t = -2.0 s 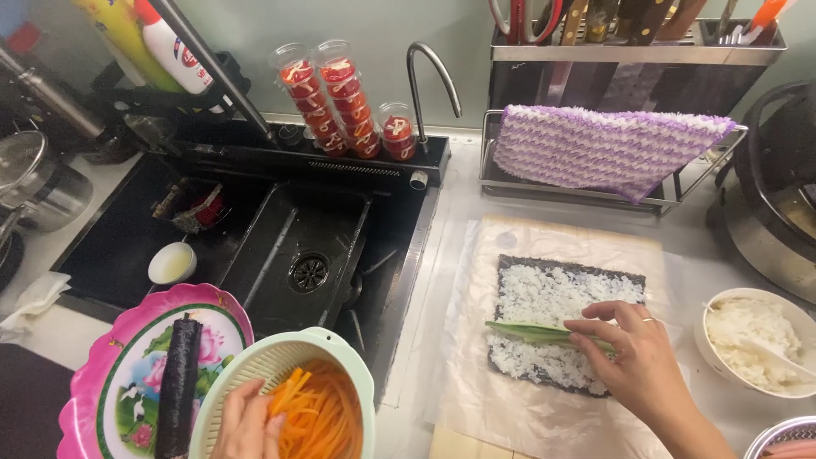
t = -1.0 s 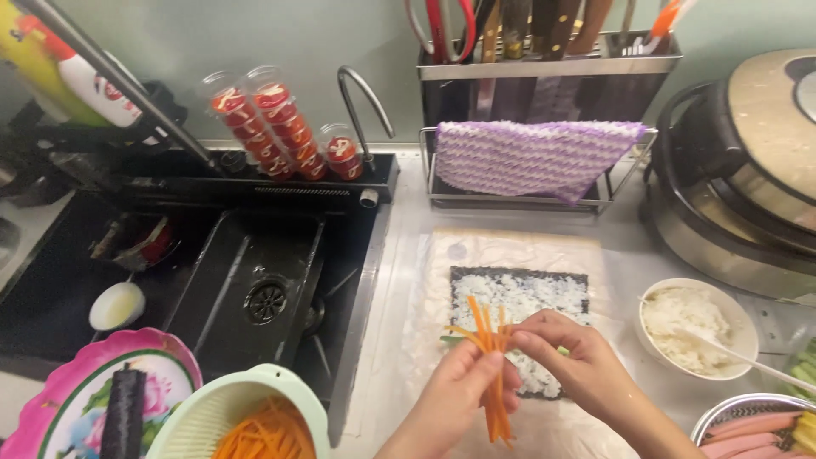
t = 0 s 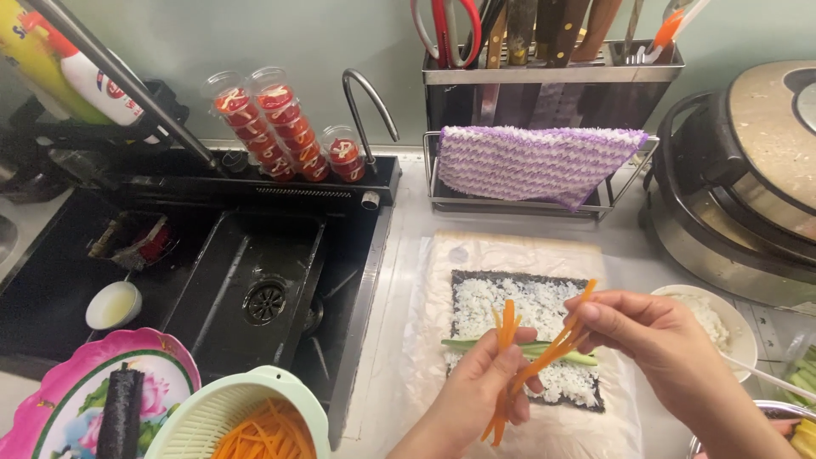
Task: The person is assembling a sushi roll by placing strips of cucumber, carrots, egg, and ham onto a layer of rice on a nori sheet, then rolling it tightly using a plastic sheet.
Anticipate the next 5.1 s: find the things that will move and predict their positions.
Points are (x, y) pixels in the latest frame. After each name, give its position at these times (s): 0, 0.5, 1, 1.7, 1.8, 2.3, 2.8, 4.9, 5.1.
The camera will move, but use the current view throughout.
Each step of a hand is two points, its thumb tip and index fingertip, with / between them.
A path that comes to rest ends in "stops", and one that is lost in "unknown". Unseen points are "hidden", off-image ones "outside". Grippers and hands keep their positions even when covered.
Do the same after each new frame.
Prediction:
bunch of carrot strips: (520, 363) (538, 342) (555, 324) (562, 316) (556, 318) (550, 322) (518, 328) stops
bunch of carrot strips: hidden hidden hidden hidden hidden hidden hidden (251, 430) (412, 361)
left hand: (516, 344)/(536, 337) (528, 339)/(553, 335) (543, 340)/(562, 350) (542, 341)/(540, 316) (518, 335)/(524, 324) (520, 337)/(515, 328) (493, 347)/(488, 349) (253, 433)/(255, 416) (397, 383)/(415, 367)
right hand: (585, 313)/(568, 317) (532, 327)/(524, 334) (547, 309)/(543, 328) (572, 331)/(565, 323) (577, 335)/(567, 327) (565, 339)/(560, 331) (517, 369)/(530, 372) (549, 336)/(541, 329) (517, 355)/(506, 349)

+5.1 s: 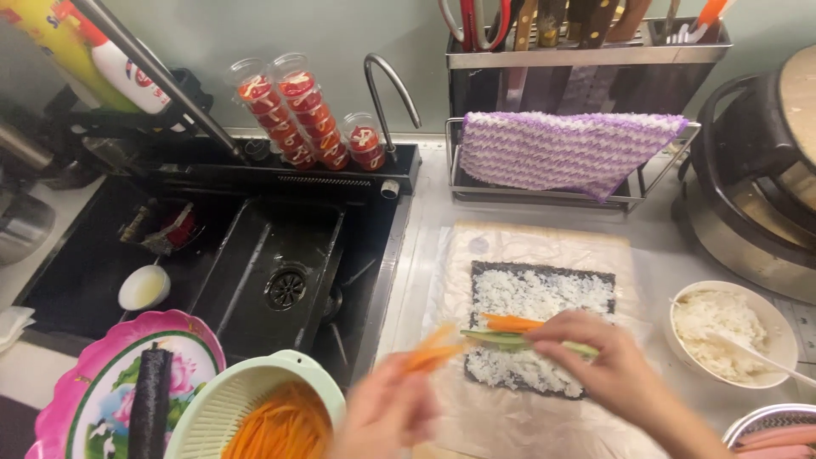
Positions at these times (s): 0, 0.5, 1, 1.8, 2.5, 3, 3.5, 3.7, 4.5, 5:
bunch of carrot strips: (431, 352) (529, 346) (528, 349) (559, 358) (495, 318) (491, 319) (498, 320) (498, 320) (498, 320) hidden
few thin carrot strips: hidden hidden hidden (487, 423) (487, 423) (487, 423) (487, 423) (495, 430) (535, 350) (530, 321)
left hand: (415, 373)/(433, 358) (521, 362)/(533, 347) (520, 366)/(532, 365) (549, 394)/(528, 347) (478, 324)/(482, 306) (454, 325)/(461, 301) (467, 408)/(469, 397) (476, 427)/(469, 424) (519, 371)/(518, 372) (504, 319)/(506, 322)
right hand: (539, 350)/(527, 343) (546, 349)/(522, 340) (538, 351)/(531, 368) (556, 348)/(572, 376) (514, 327)/(513, 323) (512, 323)/(515, 321) (528, 327)/(522, 315) (551, 334)/(545, 324) (564, 335)/(562, 334) (546, 335)/(537, 337)

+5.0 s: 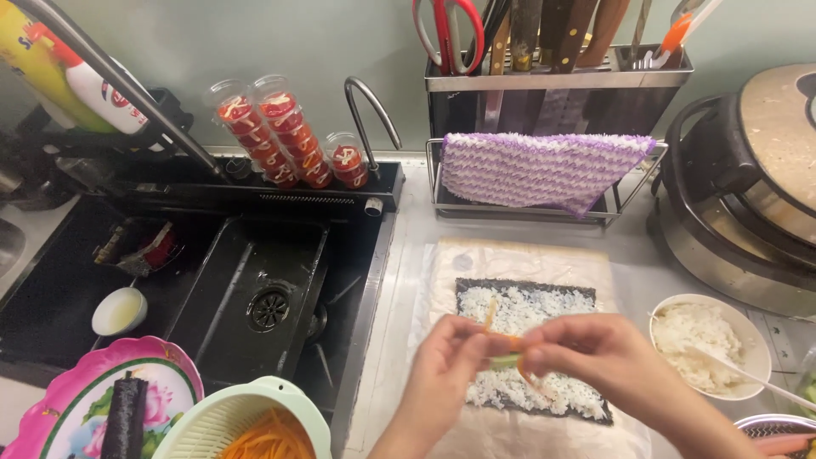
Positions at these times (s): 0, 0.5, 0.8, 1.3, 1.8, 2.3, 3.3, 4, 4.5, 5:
few thin carrot strips: (510, 342) (517, 360) (496, 333) (474, 341) (495, 353) (496, 325) (443, 329) (466, 326) (482, 326) (508, 339)
left hand: (487, 338)/(489, 341) (521, 349)/(536, 343) (486, 314)/(498, 308) (472, 327)/(484, 324) (497, 348)/(513, 342) (514, 338)/(525, 325) (453, 339)/(457, 323) (469, 336)/(468, 336) (493, 346)/(489, 335) (506, 344)/(507, 342)
right hand: (527, 354)/(520, 356) (522, 319)/(515, 307) (532, 326)/(499, 341) (513, 363)/(504, 369) (508, 335)/(504, 331) (512, 327)/(492, 324) (463, 346)/(464, 331) (489, 351)/(488, 338) (508, 355)/(502, 338) (574, 350)/(566, 336)

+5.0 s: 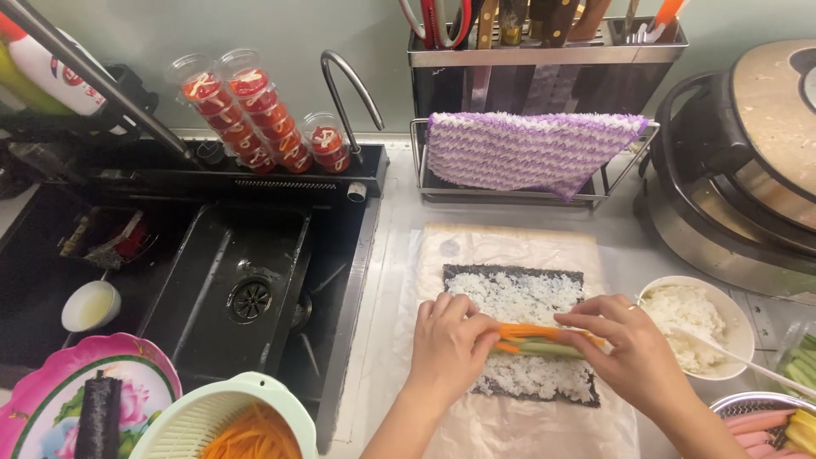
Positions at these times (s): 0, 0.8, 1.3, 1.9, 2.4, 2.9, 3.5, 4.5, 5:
small bunch of carrot strips: hidden hidden hidden (377, 364) (526, 385) (524, 377) (532, 322) (560, 331) (559, 338)
right hand: (563, 336)/(556, 321) (496, 339)/(491, 327) (529, 332)/(516, 319) (521, 332)/(508, 321) (549, 318)/(526, 314) (533, 320)/(517, 318) (565, 329)/(553, 323) (579, 343)/(575, 334) outside/(752, 437)

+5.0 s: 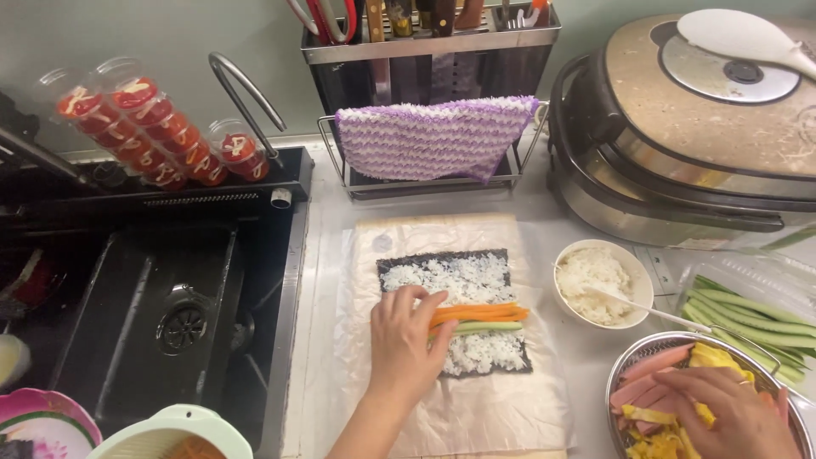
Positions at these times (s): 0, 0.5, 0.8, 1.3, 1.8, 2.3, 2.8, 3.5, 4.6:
pink ham strip: hidden (654, 373) (652, 385) (638, 386) (407, 338) (421, 353) (490, 343) (458, 340) (460, 337)
left hand: (452, 320)/(444, 296) (415, 337)/(409, 310) (409, 337)/(402, 311) (381, 339)/(384, 313) (352, 370)/(359, 332) (383, 348)/(382, 343) (415, 346)/(411, 339) (436, 344)/(440, 341) (445, 342)/(443, 338)
right hand: (674, 394)/(657, 375) (658, 384)/(657, 363) (662, 387)/(649, 371) (659, 389)/(658, 378) (406, 349)/(406, 337) (433, 339)/(442, 324) (496, 352)/(490, 345) (466, 344)/(478, 334) (476, 335)/(482, 329)

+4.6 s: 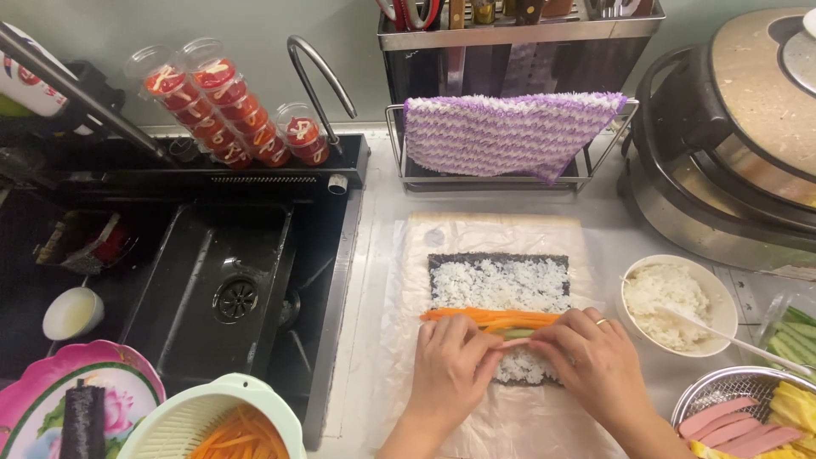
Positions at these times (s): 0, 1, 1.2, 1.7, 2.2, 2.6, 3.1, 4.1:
pink ham strip: (514, 343) (482, 346) (470, 347) (465, 347) (465, 344) (481, 346) (526, 345) (526, 345)
left hand: (501, 347)/(499, 343) (449, 333)/(450, 325) (434, 332)/(434, 323) (452, 356)/(439, 350) (459, 350)/(444, 350) (456, 355)/(433, 333) (490, 355)/(483, 347) (491, 346)/(490, 339)
right hand: (531, 343)/(538, 338) (507, 355)/(510, 344) (497, 340)/(498, 335) (469, 335)/(493, 333) (475, 327)/(475, 319) (499, 360)/(508, 341) (561, 353)/(565, 324) outside

